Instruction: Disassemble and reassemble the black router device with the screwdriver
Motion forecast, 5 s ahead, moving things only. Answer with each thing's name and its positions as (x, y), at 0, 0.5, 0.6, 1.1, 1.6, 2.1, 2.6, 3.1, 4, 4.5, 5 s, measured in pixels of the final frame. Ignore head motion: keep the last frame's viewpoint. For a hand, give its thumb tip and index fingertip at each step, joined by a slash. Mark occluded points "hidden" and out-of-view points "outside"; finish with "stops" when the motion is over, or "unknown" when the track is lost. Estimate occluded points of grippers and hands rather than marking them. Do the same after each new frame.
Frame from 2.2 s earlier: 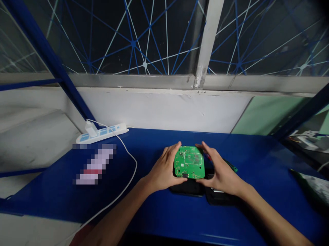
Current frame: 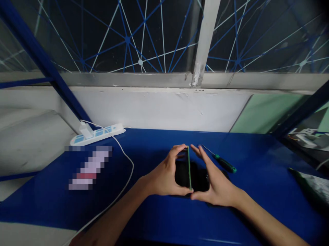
green circuit board: (189, 169) (187, 159) (188, 159) (187, 165) (187, 163) (185, 164) (186, 171) (187, 172) (185, 179) (185, 181) (185, 182)
black router shell: (184, 178) (184, 178) (184, 178) (184, 178) (184, 178) (184, 178) (184, 178) (186, 189) (184, 184) stops
left hand: (190, 193)/(184, 146) (187, 179)/(175, 137) (187, 176)/(175, 137) (183, 184)/(184, 143) (185, 179)/(184, 145) (182, 182)/(182, 144) (182, 187)/(187, 148) (180, 201)/(177, 148) (175, 204)/(179, 158) (176, 206)/(180, 167) (178, 209)/(179, 172)
right hand: (191, 198)/(201, 148) (193, 179)/(203, 142) (194, 177)/(204, 141) (196, 180)/(200, 144) (196, 179)/(202, 143) (202, 175)/(199, 148) (202, 178)/(194, 150) (204, 180)/(198, 146) (205, 185)/(193, 151) (200, 184)/(190, 154) (200, 175)/(193, 151)

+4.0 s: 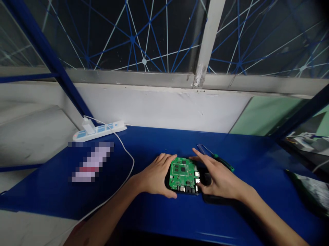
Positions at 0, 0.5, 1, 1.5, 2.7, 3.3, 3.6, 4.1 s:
green circuit board: (184, 176) (185, 178) (182, 178) (182, 190) stops
black router cover with white label: (215, 195) (215, 195) (215, 195) (215, 195) (197, 178) (183, 169) stops
black router shell: (183, 180) (184, 181) (183, 180) (182, 181) (184, 191) stops
left hand: (174, 200)/(179, 156) (175, 202)/(179, 164) (176, 204)/(179, 169) (177, 207)/(179, 169) (184, 191)/(178, 147) (181, 189)/(180, 147) (180, 189)/(176, 146) (179, 186)/(176, 146)
right hand: (203, 183)/(193, 149) (199, 181)/(190, 152) (199, 173)/(192, 150) (229, 208)/(215, 163) (211, 193)/(207, 152) (191, 185)/(193, 146) (191, 189)/(194, 146) (191, 184)/(197, 144)

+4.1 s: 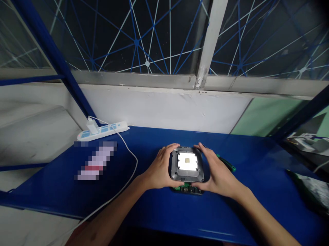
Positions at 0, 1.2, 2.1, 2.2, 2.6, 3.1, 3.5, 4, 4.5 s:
black router cover with white label: (187, 165) (194, 166) (188, 162) (187, 160) (189, 157) (188, 162) (188, 162) (188, 162) (188, 172)
left hand: (182, 185)/(179, 146) (189, 184)/(199, 148) (191, 190)/(183, 140) (191, 186)/(181, 138) (187, 175)/(180, 136) (183, 180)/(187, 143) (182, 179)/(187, 144) (182, 181)/(187, 146) (182, 194)/(188, 158)
right hand: (193, 183)/(199, 144) (191, 184)/(199, 146) (188, 187)/(200, 143) (190, 182)/(202, 141) (193, 175)/(206, 139) (196, 181)/(202, 141) (195, 180)/(203, 142) (195, 181)/(202, 142) (196, 193)/(194, 149)

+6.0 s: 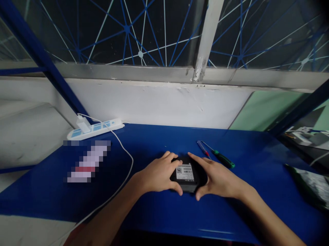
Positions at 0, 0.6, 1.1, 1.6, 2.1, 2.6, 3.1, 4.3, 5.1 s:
small screwdriver with clear and red handle: (204, 150) (204, 150) (204, 150) (210, 145) (215, 139) (207, 141) (205, 144) (203, 148) (191, 138)
left hand: (184, 197)/(183, 164) (185, 196)/(182, 164) (185, 195)/(182, 164) (168, 143)/(171, 144) (167, 145)/(168, 146) (179, 201)/(182, 166) (179, 200)/(183, 165) (181, 201)/(184, 158) (184, 203)/(181, 169)
right hand: (195, 201)/(189, 153) (195, 200)/(188, 154) (194, 198)/(187, 156) (200, 147)/(200, 145) (212, 137)/(214, 125) (207, 140)/(211, 132) (205, 142)/(208, 133) (205, 145)/(208, 135) (194, 139)/(199, 131)

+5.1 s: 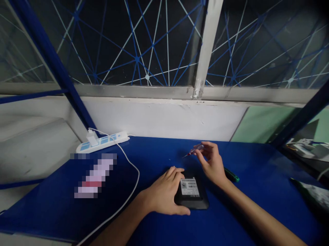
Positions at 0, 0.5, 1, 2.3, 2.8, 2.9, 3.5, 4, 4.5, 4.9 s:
small screwdriver with clear and red handle: (194, 152) (176, 150) (189, 153) (208, 173) (210, 170) (210, 167) (179, 160) (172, 163) (197, 167) (194, 171)
left hand: (191, 221)/(186, 183) (193, 217)/(186, 179) (193, 218)/(187, 181) (188, 214)/(187, 182) (189, 207)/(186, 179) (187, 189)/(185, 175) (152, 148)/(165, 154) (154, 147)/(166, 154) (188, 190)/(186, 168) (191, 220)/(190, 173)
right hand: (197, 152)/(201, 144) (177, 149)/(181, 142) (192, 152)/(197, 143) (212, 160)/(210, 156) (215, 159)/(214, 153) (215, 158)/(215, 151) (185, 157)/(185, 148) (178, 159)/(178, 150) (202, 161)/(203, 153) (201, 164)/(200, 156)

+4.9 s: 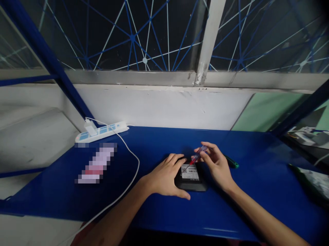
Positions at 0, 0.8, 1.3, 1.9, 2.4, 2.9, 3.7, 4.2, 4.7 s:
black router cover with white label: (191, 174) (191, 174) (190, 174) (190, 174) (189, 173) (189, 174) (189, 174) (189, 174) (186, 165)
small screwdriver with clear and red handle: (195, 159) (195, 159) (199, 156) (207, 150) (206, 148) (206, 151) (208, 152) (206, 150) (208, 154)
left hand: (191, 202)/(190, 161) (190, 201)/(189, 160) (190, 200)/(189, 160) (188, 198)/(189, 160) (189, 200)/(189, 160) (188, 200)/(188, 160) (187, 200)/(188, 160) (188, 201)/(188, 160) (185, 185)/(183, 154)
right hand: (202, 151)/(201, 144) (200, 152)/(200, 145) (205, 148)/(206, 139) (213, 143)/(216, 134) (212, 145)/(212, 134) (214, 142)/(212, 134) (211, 144)/(211, 136) (215, 144)/(214, 131) (214, 144)/(212, 136)

